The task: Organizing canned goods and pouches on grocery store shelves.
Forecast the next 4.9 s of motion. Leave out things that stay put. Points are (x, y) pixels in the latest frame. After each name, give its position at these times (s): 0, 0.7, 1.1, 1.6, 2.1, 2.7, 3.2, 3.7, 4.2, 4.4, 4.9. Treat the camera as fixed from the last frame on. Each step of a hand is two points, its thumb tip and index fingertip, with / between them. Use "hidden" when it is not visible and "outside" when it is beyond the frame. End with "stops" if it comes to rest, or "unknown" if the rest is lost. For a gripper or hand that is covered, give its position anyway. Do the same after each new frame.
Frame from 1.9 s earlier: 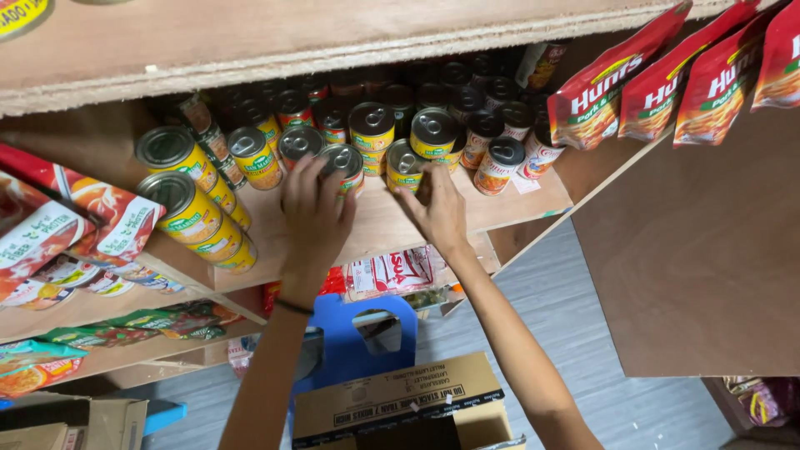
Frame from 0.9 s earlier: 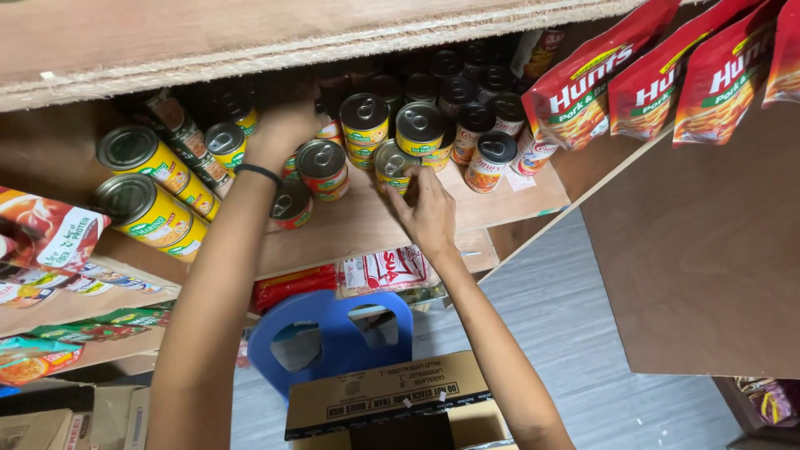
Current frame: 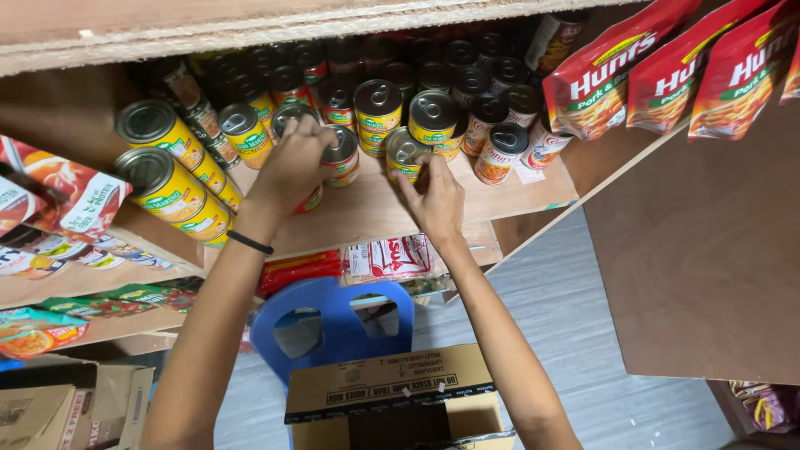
short red Del Monte can: (306, 198) (306, 198) (306, 198) (290, 176) (324, 111) stops
slim yellow Del Monte can: (246, 135) (246, 135) (246, 135) (246, 135) (246, 135) (246, 135) (251, 130) (265, 131) stops
yellow Del Monte can: (160, 185) (160, 185) (160, 185) (160, 185) (160, 185) (160, 185) (160, 185) (160, 185) (166, 181) (167, 171) (166, 143)
yellow Del Monte can: (156, 131) (156, 131) (156, 131) (156, 131) (156, 131) (156, 131) (156, 131) (156, 131) (156, 131) (161, 126) (164, 101)
yellow Del Monte can: (200, 216) (200, 216) (200, 216) (200, 216) (200, 216) (200, 216) (200, 216) (200, 216) (201, 215) (203, 205) (200, 179)
yellow Del Monte can: (221, 235) (221, 235) (221, 235) (221, 235) (221, 235) (221, 235) (221, 235) (221, 235) (226, 235) (225, 225) (223, 199)
yellow Del Monte can: (200, 170) (200, 170) (200, 170) (200, 170) (200, 170) (200, 170) (200, 170) (200, 170) (200, 170) (204, 161) (207, 140)
left hand: (333, 174)/(332, 147) (291, 147)/(293, 131) (298, 145)/(308, 128) (307, 183)/(284, 163) (324, 132)/(318, 102) (352, 175)/(325, 162) (264, 137)/(252, 126) (280, 176)/(261, 153) (236, 232)/(213, 239) (238, 224)/(220, 231) (239, 193)/(220, 208)

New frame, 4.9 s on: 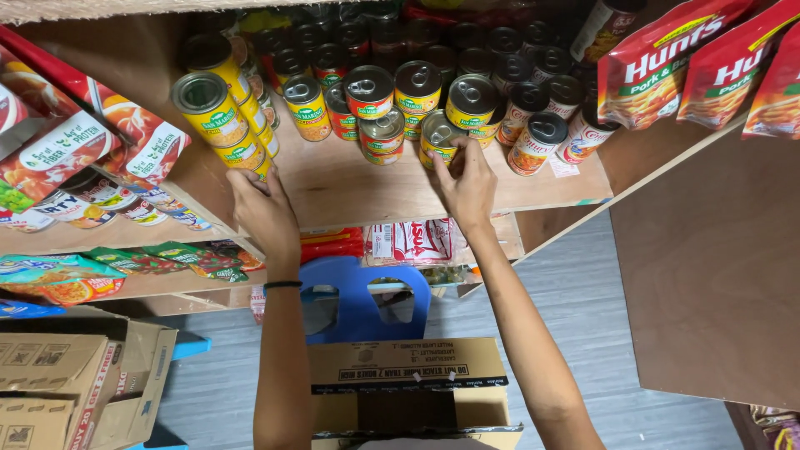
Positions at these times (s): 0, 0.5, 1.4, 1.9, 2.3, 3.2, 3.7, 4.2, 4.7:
yellow Del Monte can: (210, 109) (213, 94) (236, 89) (237, 88) (236, 89) (236, 89) (236, 89) (229, 90) (290, 98)
yellow Del Monte can: (214, 65) (213, 52) (234, 47) (231, 48) (246, 51) (298, 135) (298, 139) (296, 142) (294, 145)
yellow Del Monte can: (239, 148) (239, 134) (242, 125) (234, 124) stops
yellow Del Monte can: (258, 170) (256, 157) stops
yellow Del Monte can: (249, 109) (246, 96) hidden hidden hidden hidden hidden hidden (232, 80)
left hand: (272, 167)/(253, 179) (271, 160)/(250, 167) (288, 174)/(280, 169) (286, 174)/(282, 170) (288, 174)/(283, 172) (287, 171)/(279, 167) (288, 172)/(280, 168) (289, 173)/(277, 166) (283, 171)/(278, 168)
right hand: (432, 153)/(454, 142) (433, 155)/(455, 144) (280, 89)/(262, 98) (276, 79)/(242, 97) (269, 73)/(261, 26) (312, 158)/(309, 126) (308, 156)/(307, 133) (221, 117)/(215, 65) (290, 116)/(295, 78)

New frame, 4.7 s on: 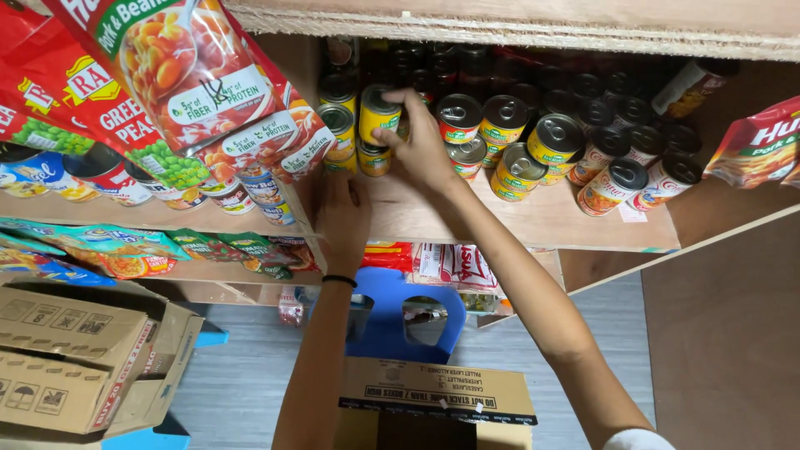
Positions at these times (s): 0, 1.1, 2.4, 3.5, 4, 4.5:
slim yellow Del Monte can: hidden (399, 111) (351, 79) hidden hidden hidden
slim yellow Del Monte can: hidden hidden hidden (408, 68) (394, 90) (386, 114)
right hand: (376, 131)/(388, 97) (418, 111)/(411, 100) (322, 84)/(328, 40) (412, 51)/(416, 38) (382, 89)/(393, 49) (388, 115)/(372, 77)

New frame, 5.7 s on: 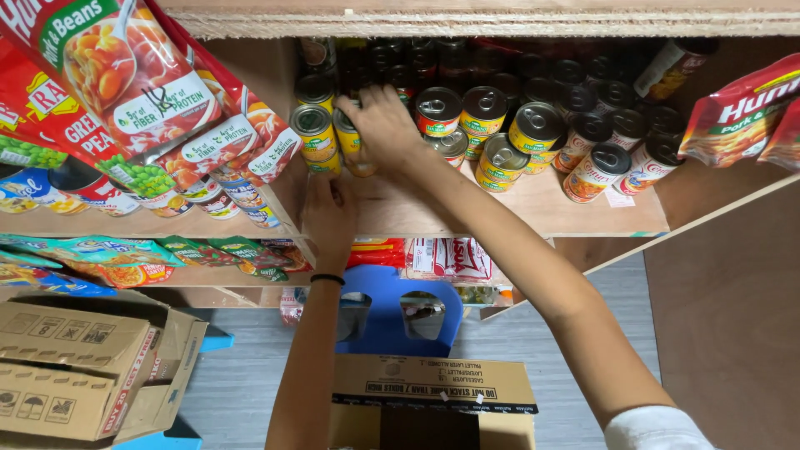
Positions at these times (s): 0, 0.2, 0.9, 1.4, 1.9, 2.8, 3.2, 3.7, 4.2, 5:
left hand: (339, 181)/(335, 177) (340, 178)/(334, 179) (337, 177)/(333, 175) (335, 174)/(335, 172) (356, 176)/(346, 182) (344, 171)/(344, 171) (361, 182)/(358, 175) (364, 187)/(361, 174) (351, 179)/(346, 175) (339, 174)/(340, 172)
right hand: (352, 156)/(339, 99) (349, 171)/(341, 110) (375, 121)/(355, 99) (368, 108)/(358, 87) (393, 107)/(381, 87) (360, 113)/(353, 96) (362, 121)/(361, 99) (369, 117)/(358, 100) (354, 132)/(352, 99) (435, 177)/(449, 153)

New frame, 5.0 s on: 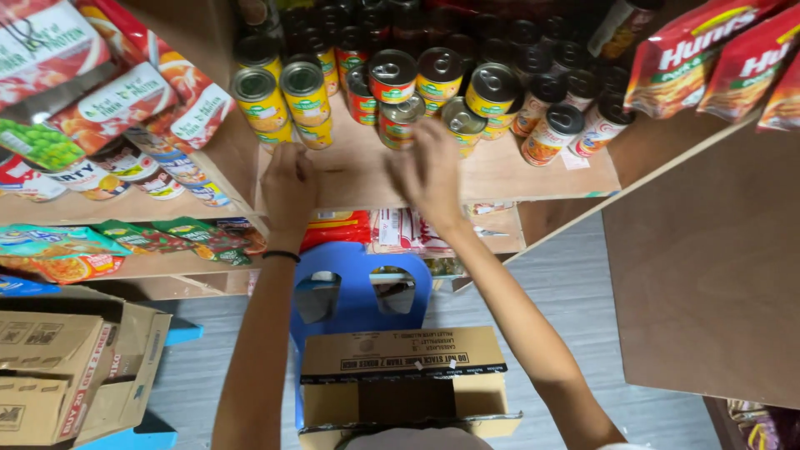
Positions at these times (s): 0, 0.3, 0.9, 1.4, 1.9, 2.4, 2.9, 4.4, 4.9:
left hand: (302, 155)/(303, 153) (381, 148)/(369, 144) (402, 152)/(379, 140) (467, 197)/(462, 200) outside outside outside outside outside
right hand: (401, 154)/(414, 127) (451, 153)/(483, 122) (448, 149)/(493, 118) (453, 160)/(480, 160) (453, 170)/(468, 173) (457, 168)/(470, 178) (459, 170)/(470, 175) (440, 181)/(458, 187) (445, 180)/(458, 192)

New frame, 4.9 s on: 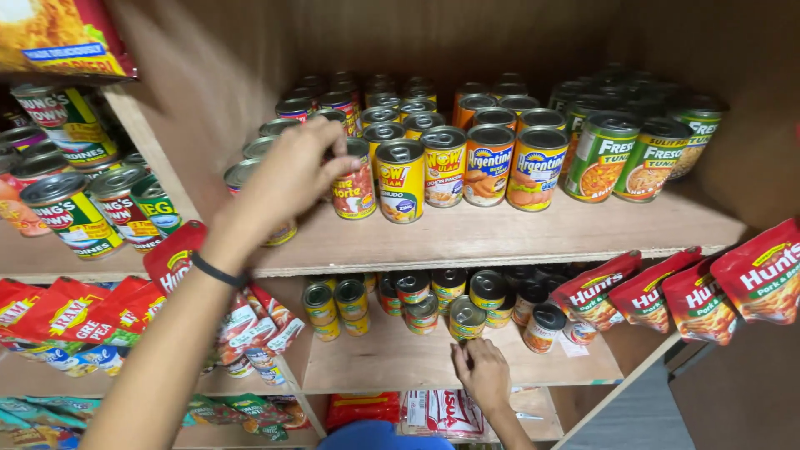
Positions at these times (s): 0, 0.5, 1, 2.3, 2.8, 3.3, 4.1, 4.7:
left hand: (356, 163)/(333, 154) (426, 97)/(414, 89) (440, 105)/(414, 96) (382, 110)/(375, 96) (390, 98)/(383, 83) (388, 102)/(385, 84) (410, 52)/(403, 36) (399, 109)/(386, 98)
right hand: (455, 348)/(467, 358) (451, 357)/(460, 363) (451, 361)/(459, 366) (454, 366)/(462, 367) (453, 366)/(462, 371) (453, 366)/(461, 371) (457, 357)/(465, 363) (456, 358)/(466, 366)

